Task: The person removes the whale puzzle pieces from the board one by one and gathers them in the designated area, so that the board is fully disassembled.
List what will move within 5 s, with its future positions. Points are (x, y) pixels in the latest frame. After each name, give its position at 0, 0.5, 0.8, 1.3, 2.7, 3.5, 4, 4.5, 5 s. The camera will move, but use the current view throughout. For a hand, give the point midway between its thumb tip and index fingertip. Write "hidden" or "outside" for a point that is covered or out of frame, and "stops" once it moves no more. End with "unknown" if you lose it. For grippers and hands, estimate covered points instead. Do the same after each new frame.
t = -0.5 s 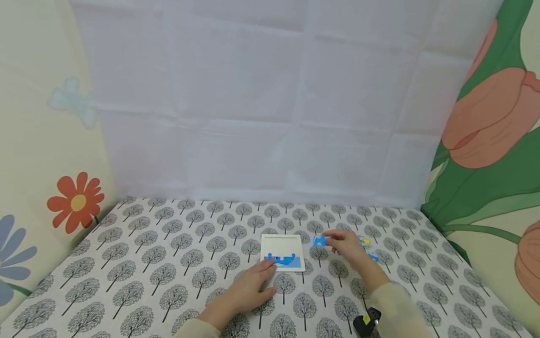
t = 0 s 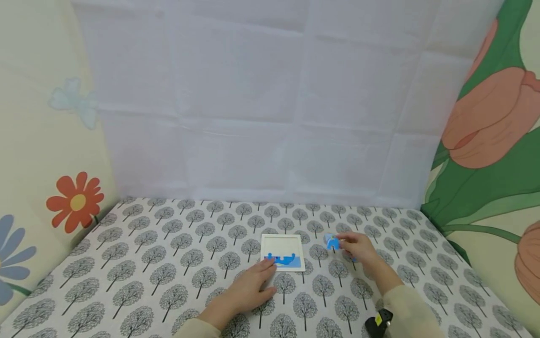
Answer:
right hand: (319, 237) (322, 242) (322, 245) (321, 246) (321, 245) (323, 245) (315, 239) (288, 245) (280, 256)

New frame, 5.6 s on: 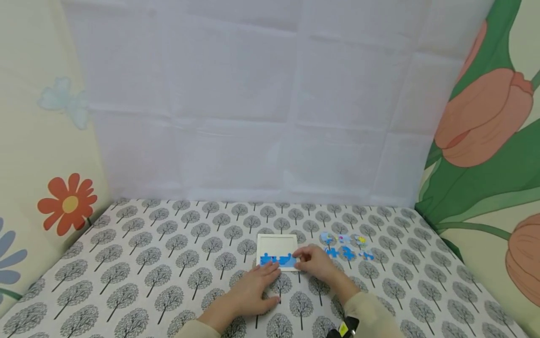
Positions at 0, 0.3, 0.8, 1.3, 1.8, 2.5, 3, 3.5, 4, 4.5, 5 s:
light blue corner puzzle piece: (289, 262) (288, 262) (288, 261) (288, 261) (288, 261) (291, 257) (298, 250) (317, 247) (346, 247) (370, 262) (375, 270)
right hand: (275, 258) (275, 258) (275, 258) (275, 259) (276, 257) (276, 250) (284, 243) (302, 240) (331, 240) (352, 254) (358, 263)

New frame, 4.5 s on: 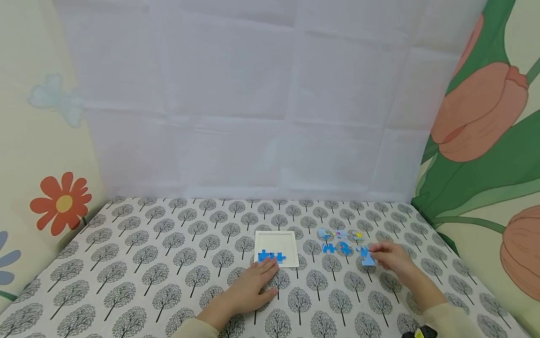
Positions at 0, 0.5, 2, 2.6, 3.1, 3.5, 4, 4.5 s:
light blue corner puzzle piece: (367, 257) (373, 265) stops
right hand: (350, 250) (355, 259) (353, 260) (354, 259) (351, 255) (343, 245) (315, 240) (281, 243)

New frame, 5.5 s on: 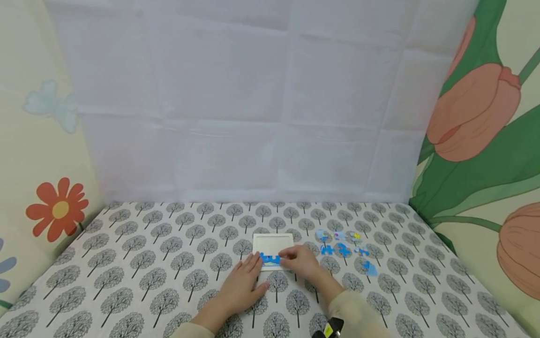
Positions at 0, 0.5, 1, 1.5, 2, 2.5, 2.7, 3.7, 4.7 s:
blue and white edge puzzle piece: (274, 260) (274, 261) (274, 260) (279, 258) (298, 255) (323, 253) (331, 255) (350, 267) (350, 267)
right hand: (262, 256) (262, 256) (262, 253) (267, 251) (285, 247) (311, 246) (318, 248) (335, 259) (336, 259)

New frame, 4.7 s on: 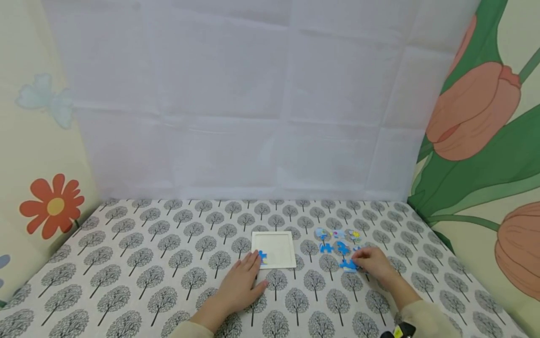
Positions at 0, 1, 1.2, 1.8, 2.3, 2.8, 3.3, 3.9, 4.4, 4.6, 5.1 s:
blue corner puzzle piece with tabs: (262, 255) (262, 255) (262, 255) (262, 255) (262, 255) (262, 255) (260, 257) (261, 255) (264, 255) (268, 253) (278, 249)
right hand: (335, 257) (330, 251) (322, 248) (288, 244) (258, 246) (249, 250) (248, 253) (249, 251) (253, 249) (256, 248) (265, 243)

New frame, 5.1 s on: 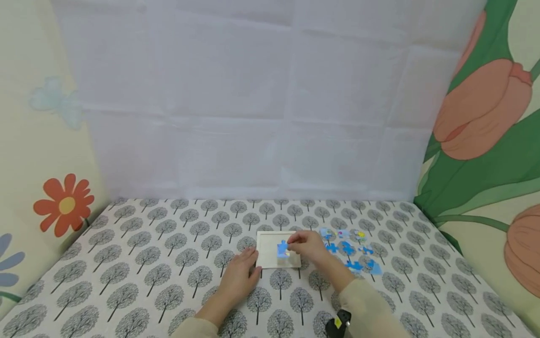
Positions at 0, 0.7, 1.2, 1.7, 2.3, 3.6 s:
blue corner puzzle piece with tabs: (283, 249) (316, 252) (328, 258) (335, 263) stops
right hand: (270, 243) (303, 245) (314, 252) (320, 255) (318, 257) unknown

